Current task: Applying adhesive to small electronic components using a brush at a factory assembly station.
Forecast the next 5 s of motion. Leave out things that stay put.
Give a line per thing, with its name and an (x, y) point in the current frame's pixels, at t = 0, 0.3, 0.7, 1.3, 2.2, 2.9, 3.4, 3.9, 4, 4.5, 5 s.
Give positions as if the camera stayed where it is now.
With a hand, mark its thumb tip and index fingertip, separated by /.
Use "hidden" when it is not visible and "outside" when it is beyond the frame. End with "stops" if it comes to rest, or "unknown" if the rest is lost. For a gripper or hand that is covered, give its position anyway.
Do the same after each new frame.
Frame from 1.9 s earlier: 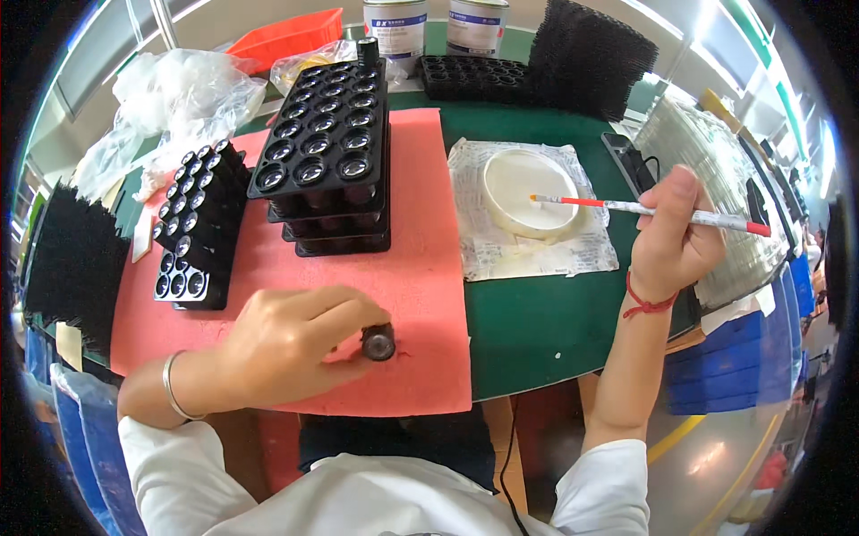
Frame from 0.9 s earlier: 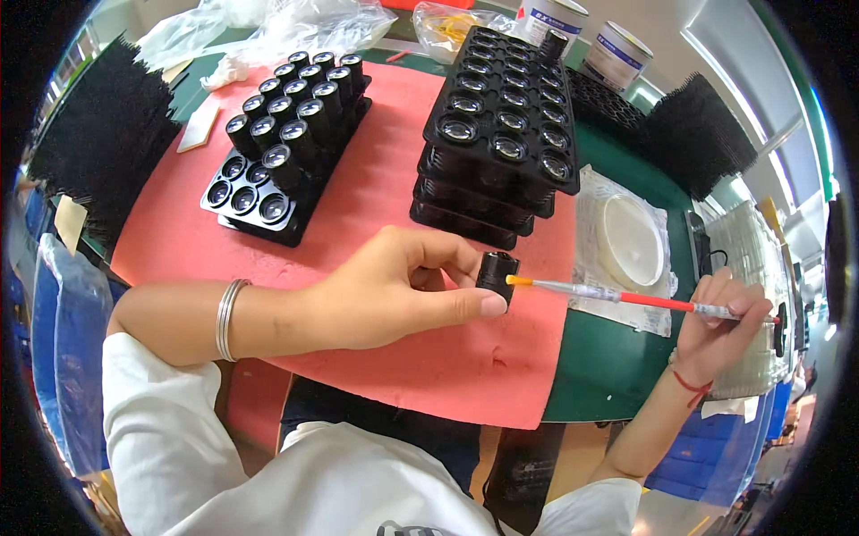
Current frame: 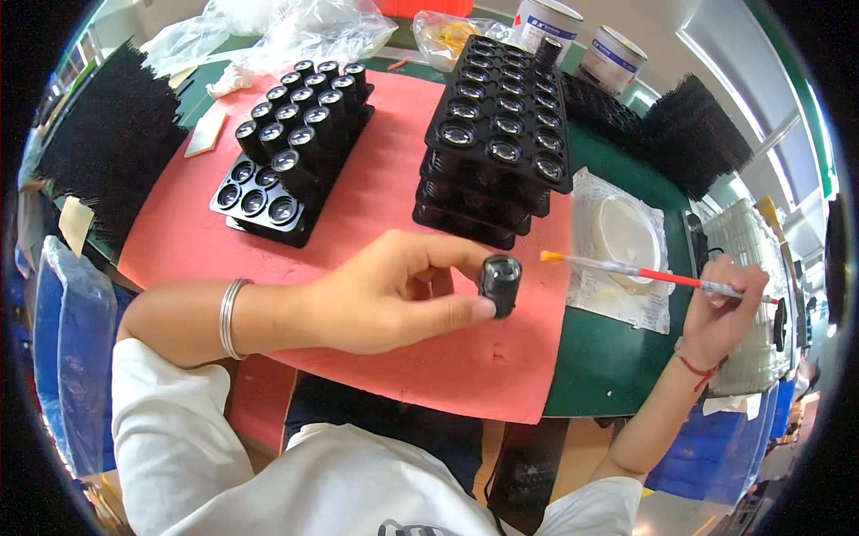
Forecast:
red and white glue brush: (664, 276) (689, 269) (687, 257) (679, 256) (724, 274) (717, 304) (697, 272) (635, 292) (629, 294) (637, 288) (686, 284)
black cylindrical lens component: (499, 285) (384, 246) (251, 169) (254, 162) hidden (257, 163) stops
black cylindrical lens component: (548, 52) (548, 52) (548, 52) (548, 52) (555, 32) (469, 326) (471, 273) (482, 262) (481, 261) (483, 263) (433, 329)
left hand: (483, 318)/(497, 287) (360, 279)/(364, 219) (246, 184)/(234, 155) (247, 184)/(235, 157) (559, 50)/(549, 22) (443, 330)/(485, 304) (466, 300)/(469, 269) (480, 288)/(472, 268) (481, 288)/(473, 267) (472, 291)/(484, 258) (406, 332)/(418, 276)
right hand: (763, 278)/(733, 292) (768, 277)/(748, 297) (765, 272)/(747, 292) (766, 273)/(745, 291) (772, 280)/(744, 279) (735, 274)/(720, 300) (788, 290)/(757, 303) (765, 302)/(725, 310) (762, 303)/(720, 309) (752, 299)/(715, 303) (777, 280)/(752, 303)

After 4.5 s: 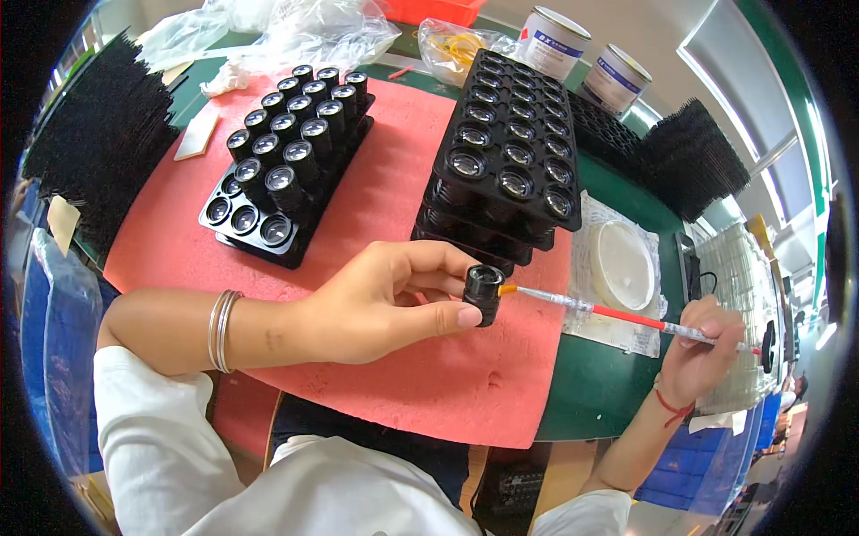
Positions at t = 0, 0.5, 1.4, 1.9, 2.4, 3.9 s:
red and white glue brush: (631, 318) (678, 313) (682, 277) (718, 277) (758, 315) (727, 310)
black cylindrical lens component: (482, 293) (435, 378) (226, 169) hidden hidden hidden
black plastic tray with holes: (517, 131) (517, 131) (517, 131) (517, 131) (526, 76) hidden
left hand: (470, 323)/(482, 287) (409, 374)/(425, 325) (228, 188)/(213, 165) (493, 108)/(433, 9) (571, 110)/(524, 21) (433, 197)/(418, 156)
right hand: (743, 332)/(707, 335) (767, 311)/(742, 333) (761, 308)/(739, 323) (764, 313)/(748, 294) (781, 329)/(762, 314) (774, 336)/(745, 319)

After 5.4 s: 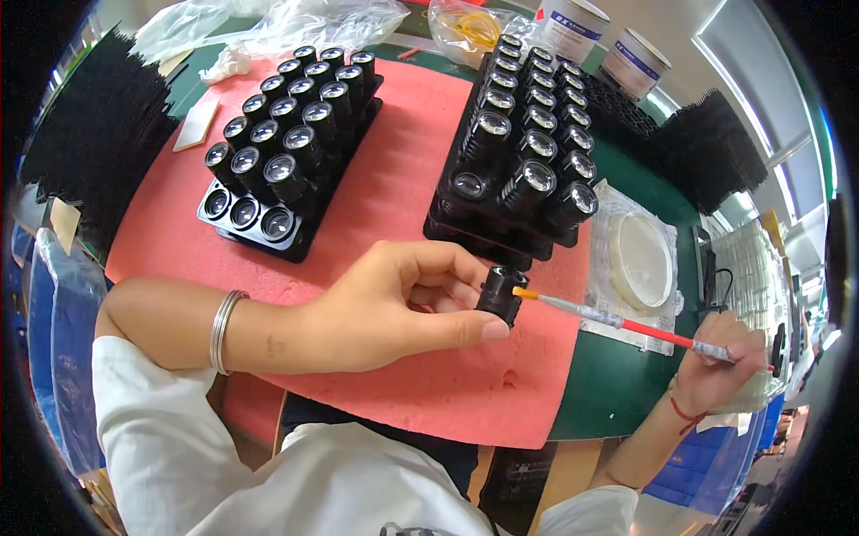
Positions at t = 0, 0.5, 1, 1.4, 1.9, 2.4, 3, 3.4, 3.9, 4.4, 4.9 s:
red and white glue brush: (642, 328) (658, 322) (698, 283) (706, 276) (723, 230) (704, 377) (703, 354) (721, 349) (640, 366) (597, 380) (597, 378)
black cylindrical lens component: (501, 295) (504, 318) (301, 229) (271, 209) stops
black cylindrical lens component: (529, 188) (529, 188) (529, 188) (529, 188) (529, 188) (488, 338) (471, 315) (464, 306) (479, 287) (486, 298) (490, 304)
left hand: (494, 331)/(496, 301) (488, 356)/(514, 318) (309, 265)/(286, 229) (276, 232)/(251, 211) (508, 211)/(486, 147) (481, 343)/(499, 321) (445, 330)/(474, 301) (442, 326)/(466, 286) (471, 315)/(471, 279) (478, 335)/(474, 292) (479, 326)/(490, 292)
right hand: (763, 365)/(729, 355) (765, 351)/(734, 345) (776, 327)/(752, 338) (776, 329)/(753, 330) (780, 305)/(761, 282) (729, 383)/(711, 378) (743, 362)/(712, 356) (769, 361)/(744, 357) (701, 428)/(684, 425) (670, 441)/(652, 424) (666, 435)/(647, 421)

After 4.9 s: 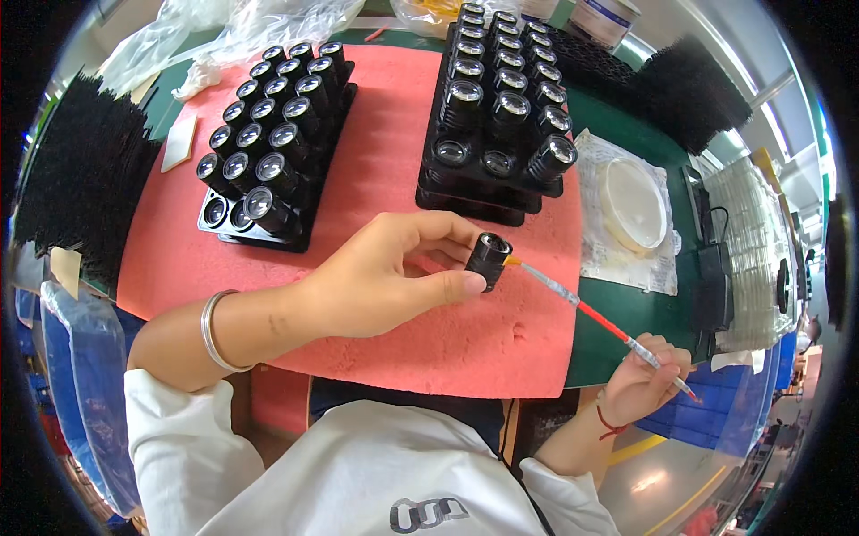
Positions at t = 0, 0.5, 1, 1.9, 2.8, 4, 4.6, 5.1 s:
red and white glue brush: (604, 323) (627, 305) (632, 305) (647, 302) (681, 305) (610, 323) (633, 309) (637, 302)
black cylindrical lens component: (487, 261) (435, 308) (226, 208) hidden (228, 209) stops
black cylindrical lens component: (460, 106) (460, 106) (460, 106) (458, 96) (493, 281) (499, 260) (472, 335) (199, 207)
left hand: (479, 284)/(487, 251) (402, 310)/(407, 259) (235, 226)/(210, 207) (454, 113)/(429, 73) (483, 301)/(491, 266) (495, 283)/(499, 257) (431, 333)/(445, 288) (214, 223)/(190, 207)
right hand: (678, 373)/(659, 361) (692, 370)/(669, 368) (687, 364)/(664, 365) (691, 365)/(675, 350) (711, 329)/(694, 327) (681, 373)/(661, 361) (689, 368)/(666, 362) (687, 365)/(664, 361)

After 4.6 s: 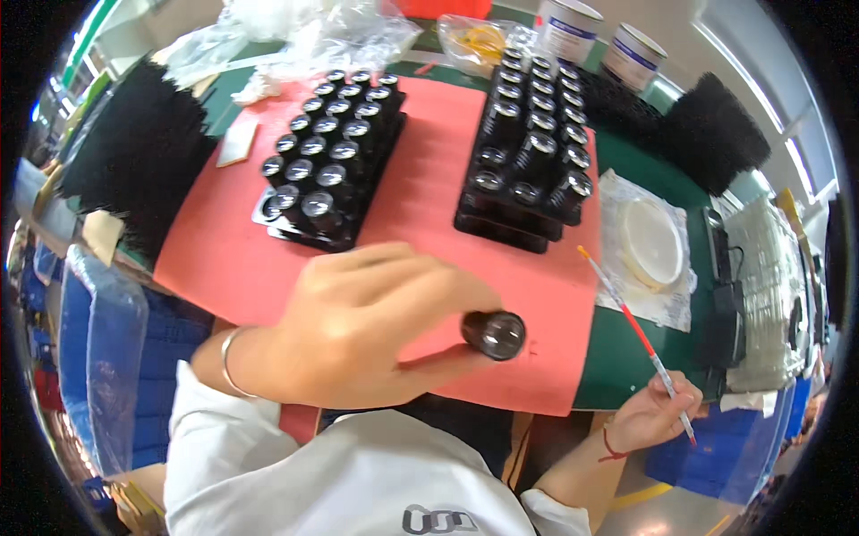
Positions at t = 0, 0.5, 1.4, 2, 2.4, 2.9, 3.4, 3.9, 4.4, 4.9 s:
red and white glue brush: (644, 340) (648, 335) (643, 339) (643, 345) (645, 346) (644, 344) (646, 349) (645, 347) (648, 342) (692, 351)
black cylindrical lens component: (494, 334) (259, 201) (265, 201) (265, 201) hidden hidden hidden hidden hidden hidden
black cylindrical lens component: (502, 121) (502, 121) (502, 121) (502, 121) (502, 121) (502, 121) (502, 121) (502, 121) (506, 112) (489, 345)
black plastic tray with holes: hidden hidden (121, 101) (196, 16) (310, 101) (330, 131) (329, 142) (330, 147) (326, 131) (326, 131)
left hand: (458, 333)/(475, 291) (269, 219)/(248, 200) (128, 84)/(102, 113) outside (311, 38)/(314, 67) (308, 71)/(286, 97) (379, 123)/(321, 69) (397, 137)/(357, 54) (498, 129)/(482, 94) (468, 344)/(488, 326)
right hand: (694, 397)/(673, 393) (692, 396)/(671, 392) (688, 396)/(667, 391) (683, 397)/(663, 390) (687, 398)/(665, 390) (688, 394)/(666, 389) (688, 397)/(666, 391) (688, 394)/(667, 390) (689, 386)/(675, 380) (707, 368)/(700, 368)

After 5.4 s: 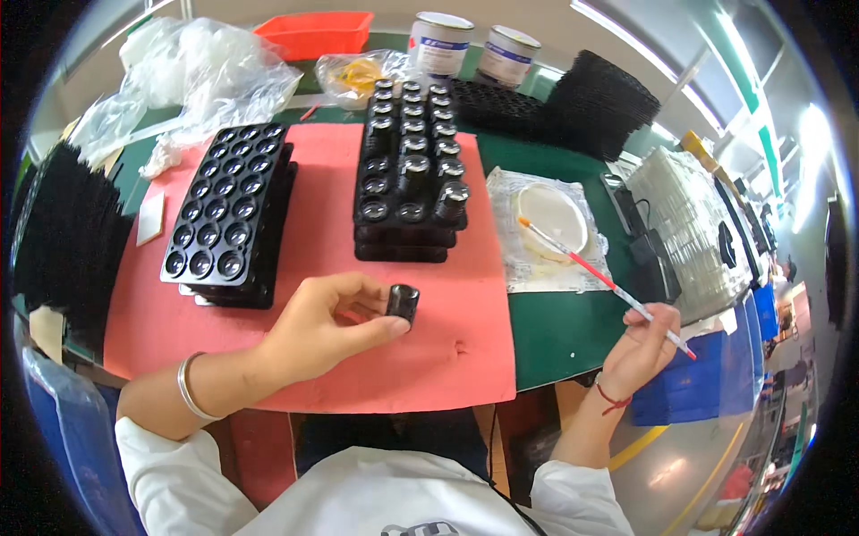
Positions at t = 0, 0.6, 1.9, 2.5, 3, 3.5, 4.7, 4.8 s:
red and white glue brush: (608, 283) (533, 328) (550, 318) (598, 315) (609, 302) (559, 320) (551, 317) (549, 315)
black cylindrical lens component: (401, 304) (404, 297) (269, 116) stops
black cylindrical lens component: (413, 176) (413, 176) (413, 176) (410, 169) (423, 345) (409, 293) (224, 101) (225, 106)
left hand: (398, 328)/(394, 307) (397, 324)/(398, 304) (267, 132)/(257, 114) (403, 184)/(385, 152) (406, 347)/(418, 324) (405, 320)/(402, 301) (234, 126)/(220, 94) (231, 120)/(219, 100)
right hand: (669, 311)/(649, 315) (624, 351)/(602, 348) (621, 349)/(598, 349) (641, 342)/(620, 338) (630, 312)/(622, 313) (646, 349)/(626, 349) (627, 351)/(601, 355) (627, 349)/(602, 354)

